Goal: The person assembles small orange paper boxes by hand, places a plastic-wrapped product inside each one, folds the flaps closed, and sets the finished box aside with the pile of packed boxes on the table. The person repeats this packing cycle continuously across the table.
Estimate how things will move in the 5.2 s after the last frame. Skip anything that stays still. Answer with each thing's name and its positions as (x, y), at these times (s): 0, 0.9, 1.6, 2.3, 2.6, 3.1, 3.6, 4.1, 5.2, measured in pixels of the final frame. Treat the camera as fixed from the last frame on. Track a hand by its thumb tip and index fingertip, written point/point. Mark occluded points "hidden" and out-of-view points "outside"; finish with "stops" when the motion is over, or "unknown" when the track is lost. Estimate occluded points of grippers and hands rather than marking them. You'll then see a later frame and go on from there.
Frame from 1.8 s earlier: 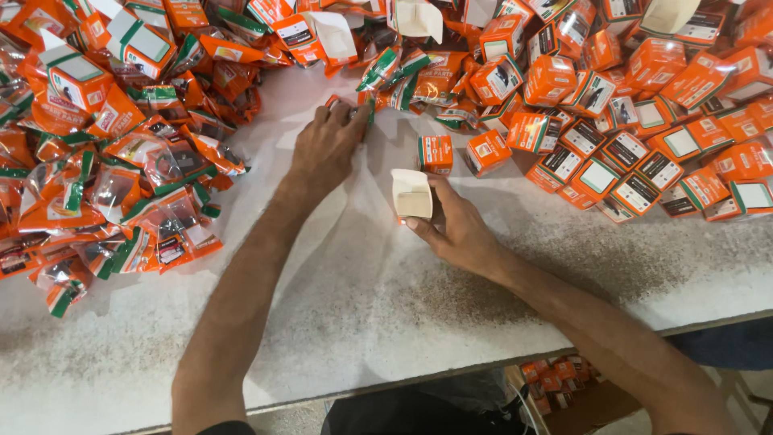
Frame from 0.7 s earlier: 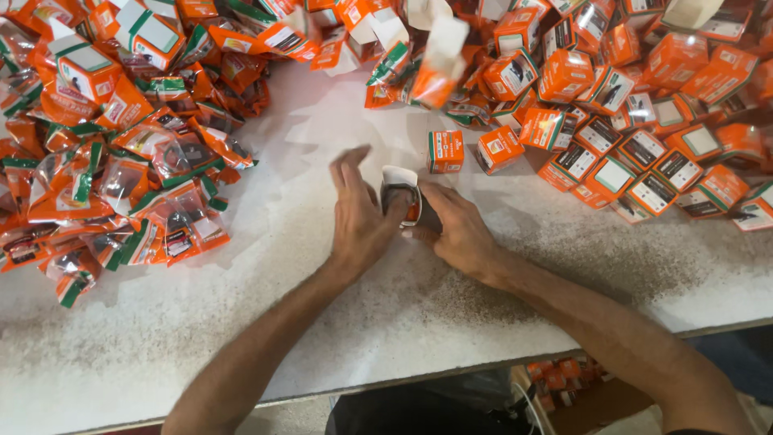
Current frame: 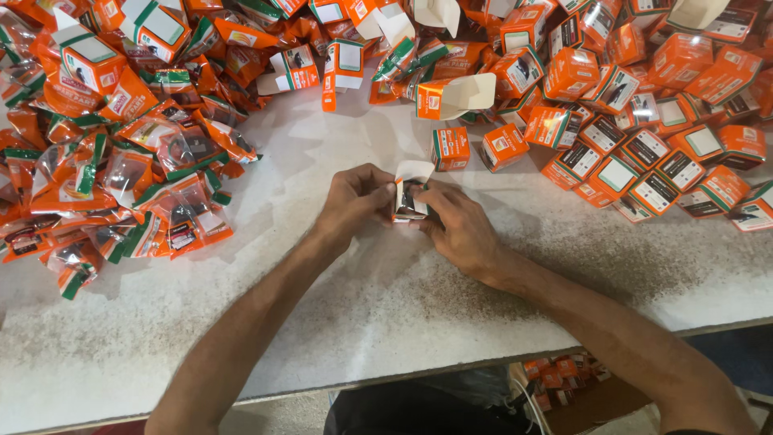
small orange paper box: (411, 196) (412, 209) (506, 197) hidden hidden hidden hidden hidden hidden
small orange paper box: (451, 147) (451, 147) (543, 185) hidden hidden hidden hidden hidden hidden
small orange paper box: (504, 145) (504, 145) (583, 163) hidden hidden hidden hidden hidden hidden
small orange paper box: (451, 98) (451, 98) (451, 98) (451, 98) (419, 129) (417, 172) (419, 179) (415, 204) (402, 196)
orange and green plastic packet: (395, 62) (395, 62) (395, 62) (395, 62) (395, 62) (388, 55) (354, 143) (380, 210) (394, 189)
left hand: (388, 187)/(394, 190) (404, 232)/(403, 222) (501, 239)/(497, 150) (599, 212)/(601, 110) (419, 180)/(430, 161) (400, 63)/(386, 53) (351, 160)/(350, 146) (369, 213)/(376, 197) (402, 188)/(399, 188)
right hand: (416, 225)/(418, 197) (417, 228)/(424, 191) (503, 231)/(522, 173) (646, 232)/(757, 196) (523, 259)/(564, 217) (416, 205)/(432, 142) (420, 216)/(419, 170) (413, 232)/(415, 196) (411, 226)/(413, 182)

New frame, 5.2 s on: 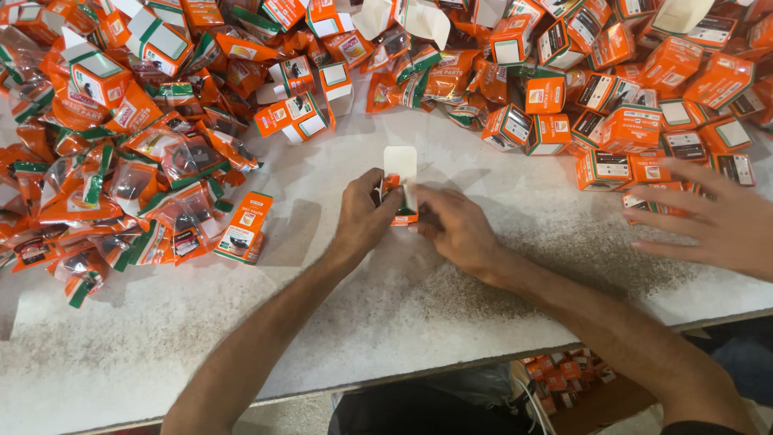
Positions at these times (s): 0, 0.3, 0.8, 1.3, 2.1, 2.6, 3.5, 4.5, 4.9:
small orange paper box: (401, 197) (400, 200) (408, 209) (408, 210) (495, 106) stops
small orange paper box: (292, 117) (292, 117) (292, 117) (292, 117) (416, 173) (453, 165) (411, 202) stops
orange and green plastic packet: (396, 91) (396, 91) (396, 91) (396, 91) (396, 91) (384, 141) (408, 201) hidden hidden
left hand: (401, 191)/(398, 191) (377, 188)/(390, 196) (406, 233)/(410, 198) (398, 241)/(403, 222) (398, 131)/(396, 133) (377, 150)/(376, 121) (401, 199)/(382, 170) (402, 221)/(417, 199) (405, 210)/(406, 203)
right hand: (411, 228)/(412, 185) (420, 230)/(409, 191) (417, 227)/(424, 194) (413, 232)/(417, 190) (429, 193)/(436, 145) (434, 197)/(449, 187) (408, 229)/(434, 151) (415, 225)/(429, 193) (416, 226)/(419, 185)

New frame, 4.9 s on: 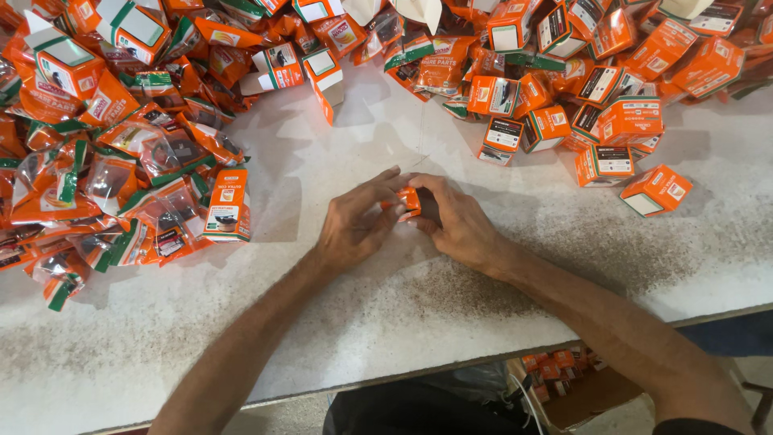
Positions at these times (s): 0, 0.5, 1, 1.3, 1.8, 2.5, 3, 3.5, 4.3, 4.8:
small orange paper box: (407, 202) (415, 177) (577, 94) stops
small orange paper box: (322, 75) (322, 75) (433, 159) (429, 176) (411, 192) (415, 205) (411, 209) (402, 201) (391, 205) (399, 208)
orange and green plastic packet: (408, 56) (408, 56) (408, 56) (404, 45) (316, 144) (405, 208) (402, 206) (400, 200) (385, 204) hidden
left hand: (399, 205)/(399, 198) (391, 212)/(389, 182) (399, 126)/(419, 108) (400, 82)/(416, 42) (316, 162)/(308, 126) (387, 227)/(401, 209) (393, 206)/(396, 192) (403, 198)/(388, 178) (386, 210)/(390, 190) (392, 205)/(394, 182)
right hand: (410, 222)/(413, 180) (430, 195)/(420, 163) (424, 190)/(443, 128) (415, 208)/(436, 142) (418, 224)/(427, 152) (411, 228)/(410, 193) (395, 234)/(405, 187) (395, 236)/(413, 197) (407, 232)/(397, 193) (411, 230)/(411, 199)

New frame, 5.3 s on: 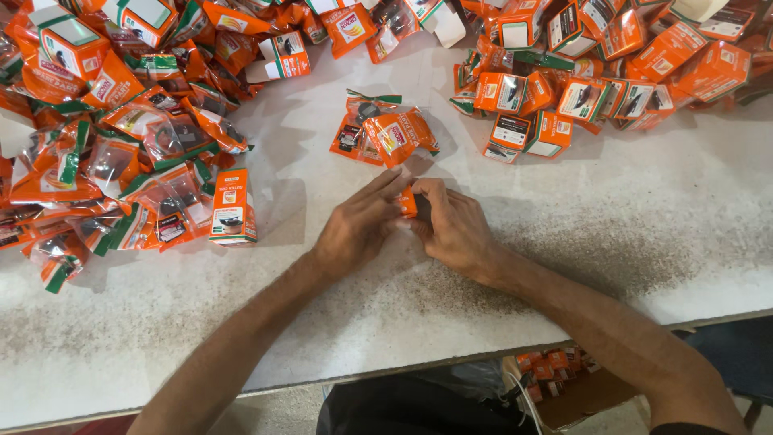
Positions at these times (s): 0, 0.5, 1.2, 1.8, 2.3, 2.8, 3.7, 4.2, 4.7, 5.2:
small orange paper box: (409, 203) (520, 108) (551, 107) stops
small orange paper box: (233, 207) (231, 200) (426, 188) (424, 197) (406, 193) (404, 196) (412, 197) (560, 47) (549, 60) (549, 60)
small orange paper box: (281, 58) (281, 58) (281, 58) (281, 58) (281, 58) (281, 58) (281, 58) (287, 54) (414, 170) (418, 182)
orange and green plastic packet: (400, 135) (400, 135) (404, 128) (413, 197) (401, 193) (403, 196) hidden hidden hidden hidden
orange and green plastic packet: (356, 126) (356, 126) (356, 126) (356, 126) (356, 126) (356, 126) (356, 126) (356, 126) (369, 110) (388, 191)
left hand: (402, 222)/(399, 209) (264, 214)/(216, 181) (410, 135)/(413, 105) (403, 218)/(413, 185) (411, 193)/(402, 172) (387, 180)/(395, 185) (406, 226)/(401, 213) (313, 63)/(277, 35) (383, 114)/(357, 87) (382, 193)/(382, 185)
right hand: (407, 220)/(420, 185) (483, 141)/(530, 105) (426, 211)/(431, 170) (416, 221)/(412, 184) (411, 224)/(415, 173) (422, 221)/(410, 188) (417, 219)/(423, 175) (453, 150)/(506, 95) (415, 203)/(428, 151) (414, 208)/(417, 172)

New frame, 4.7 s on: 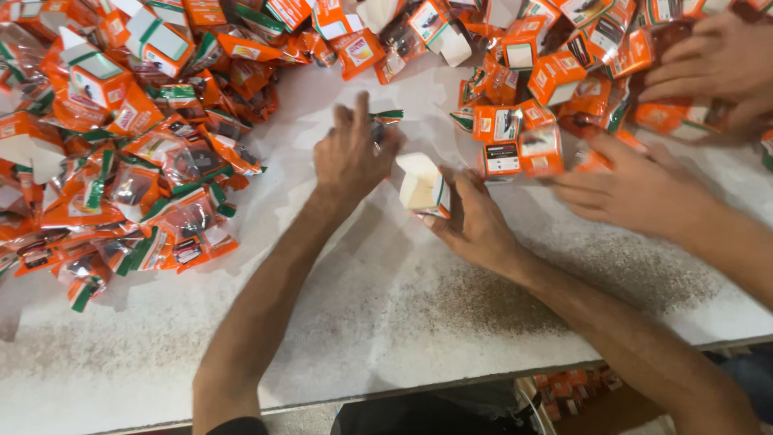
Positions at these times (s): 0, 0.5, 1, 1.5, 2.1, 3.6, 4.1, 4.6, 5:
small orange paper box: (423, 188) (427, 201) (428, 200) (418, 199) (414, 206) (420, 220) (422, 218) (378, 185) (493, 180)
small orange paper box: hidden hidden hidden hidden hidden (536, 148) (536, 148) (539, 159) (579, 159)
orange and green plastic packet: (378, 130) (396, 214) (412, 201) (415, 201) (413, 210) hidden hidden hidden hidden
orange and green plastic packet: hidden hidden (475, 115) (475, 115) (475, 115) (475, 115) (475, 115) (475, 115) (484, 92)
left hand: (392, 134)/(366, 108) (391, 213)/(391, 208) (422, 203)/(425, 186) (411, 195)/(406, 191) (416, 197)/(414, 188) (407, 233)/(418, 206) (397, 245)/(409, 230) (381, 206)/(387, 181) (490, 135)/(498, 100)
right hand: (424, 221)/(437, 169) (424, 225)/(426, 190) (424, 229)/(423, 185) (418, 232)/(416, 189) (418, 232)/(426, 180) (431, 236)/(438, 200) (427, 236)/(434, 202) (539, 163)/(515, 136) (516, 181)/(551, 124)

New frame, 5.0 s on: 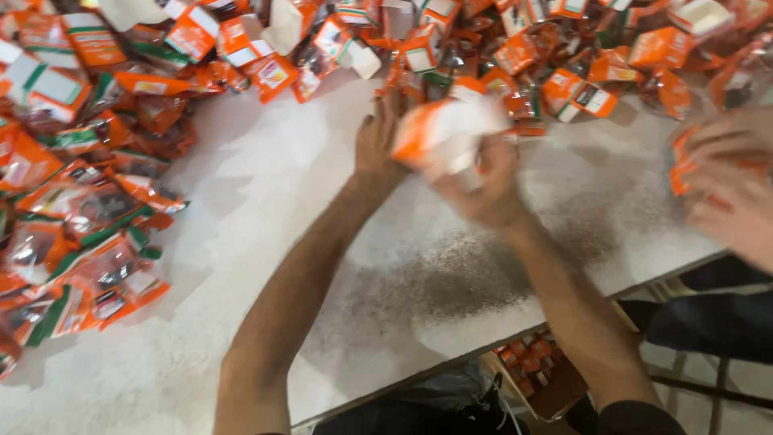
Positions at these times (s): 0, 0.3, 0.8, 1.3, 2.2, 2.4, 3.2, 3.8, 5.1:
small orange paper box: (414, 175) (506, 157) (506, 157) (506, 157) (506, 157) (506, 157) (506, 157) (506, 157) hidden
small orange paper box: (441, 135) (395, 201) (352, 219) (345, 209) (341, 221) (346, 223) (421, 172) (580, 122) hidden
small orange paper box: hidden (449, 125) (449, 125) (449, 125) (449, 125) (449, 125) (449, 125) (430, 122) (363, 206)
orange and green plastic packet: (396, 97) (354, 129) (300, 228) (354, 213) (350, 224) hidden hidden hidden hidden
left hand: (410, 136)/(410, 103) (343, 157)/(339, 124) (321, 236)/(297, 217) (355, 224)/(353, 204) (347, 215)/(343, 214) (347, 236)/(351, 208) (355, 226)/(351, 205) (437, 148)/(421, 119) (362, 225)/(357, 205)
right hand: (430, 172)/(449, 117) (380, 235)/(380, 191) (367, 243)/(371, 204) (370, 244)/(356, 203) (369, 243)/(360, 219) (369, 241)/(368, 215) (410, 196)/(430, 157) (455, 149)/(485, 98) (365, 242)/(360, 197)

